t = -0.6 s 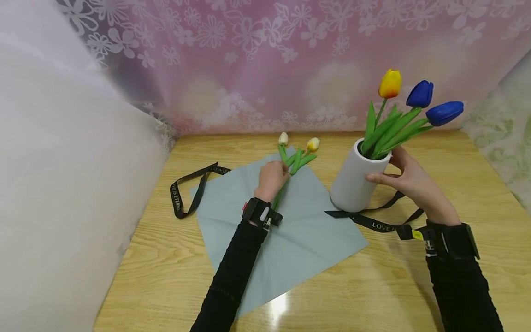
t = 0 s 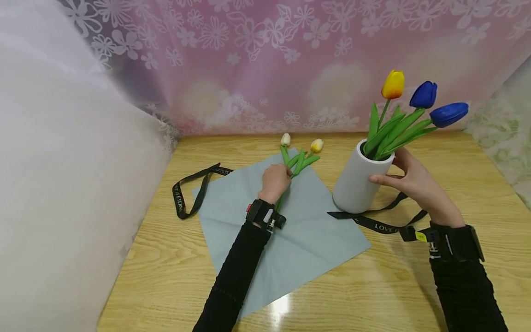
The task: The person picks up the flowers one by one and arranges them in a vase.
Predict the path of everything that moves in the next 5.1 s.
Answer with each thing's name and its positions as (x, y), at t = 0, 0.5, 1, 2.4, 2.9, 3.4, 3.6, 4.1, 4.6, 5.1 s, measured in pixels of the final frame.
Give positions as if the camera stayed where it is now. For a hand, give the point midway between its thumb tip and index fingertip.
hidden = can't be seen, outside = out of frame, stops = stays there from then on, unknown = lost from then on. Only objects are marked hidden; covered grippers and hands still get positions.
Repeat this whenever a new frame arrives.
cream-yellow tulip: (296, 171) (292, 169) (297, 160) (306, 134) (319, 129) (330, 119) (338, 112) (339, 63) (368, 86) (372, 115)
left hand: (294, 176) (292, 173) (298, 167) (309, 144) (321, 142) (333, 136) (342, 128) (349, 78) (371, 103) (372, 134)

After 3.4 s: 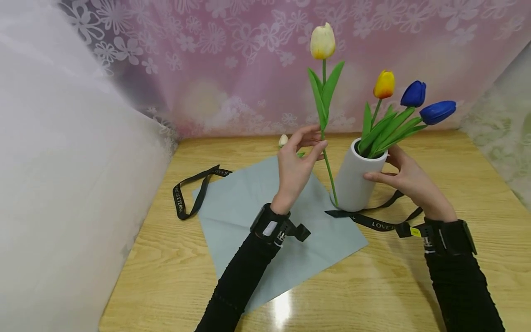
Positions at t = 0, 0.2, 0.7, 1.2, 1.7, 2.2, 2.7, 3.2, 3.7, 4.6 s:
cream-yellow tulip: (324, 119) (331, 112) (331, 65) (361, 87) (366, 115) (359, 124) stops
white tulip: (285, 145) (285, 145) (285, 145) (285, 145) (285, 145) (285, 145) (285, 145) (285, 145) (282, 166) (283, 164)
left hand: (327, 136) (335, 128) (340, 79) (362, 103) (365, 133) (343, 133) (293, 148) (286, 163) (287, 175) (288, 175)

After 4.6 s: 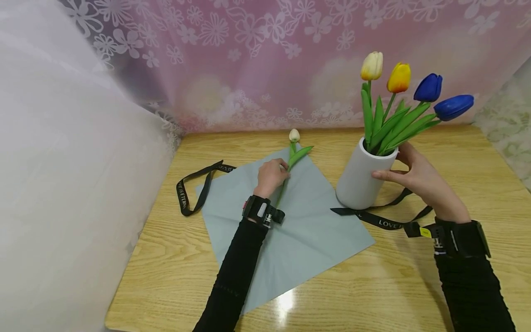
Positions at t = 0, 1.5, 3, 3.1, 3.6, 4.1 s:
white tulip: (290, 166) (306, 143) (357, 135) (366, 134) (389, 73) (406, 77)
left hand: (292, 172) (308, 149) (336, 143) (340, 142) (364, 97) (381, 96)

